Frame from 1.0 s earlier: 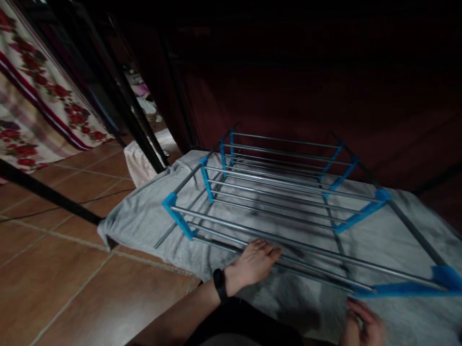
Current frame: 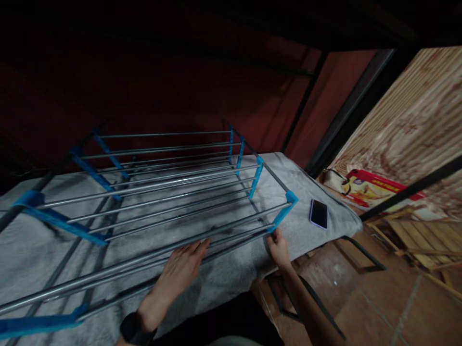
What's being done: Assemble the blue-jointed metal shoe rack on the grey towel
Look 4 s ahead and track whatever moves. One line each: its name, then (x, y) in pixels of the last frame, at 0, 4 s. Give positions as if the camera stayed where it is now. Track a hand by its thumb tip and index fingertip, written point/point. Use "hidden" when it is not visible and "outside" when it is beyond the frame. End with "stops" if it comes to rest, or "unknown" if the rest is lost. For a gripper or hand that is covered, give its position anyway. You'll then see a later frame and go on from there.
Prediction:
left hand: (200, 253)/(210, 242) (169, 295)/(180, 283)
right hand: (272, 237)/(271, 228) (203, 253)/(207, 246)

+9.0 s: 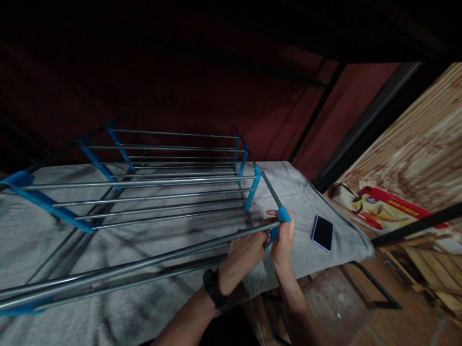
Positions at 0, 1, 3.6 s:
left hand: (265, 240)/(268, 238) (264, 243)/(268, 240) (254, 262)/(261, 247)

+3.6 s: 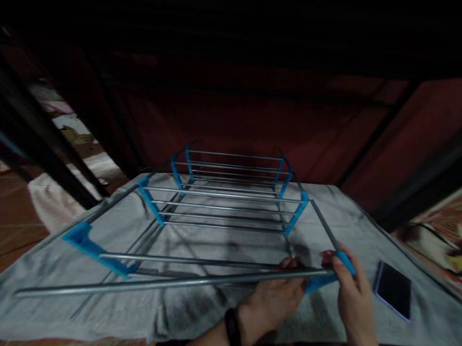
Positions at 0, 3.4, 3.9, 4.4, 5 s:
metal shoe rack with blue joints: (224, 216) (240, 192) (233, 196) (230, 196) (228, 198)
right hand: (335, 257)/(335, 246) (325, 220)/(312, 221) (325, 222)/(319, 229) (325, 223)/(320, 230) (322, 224)/(314, 225)

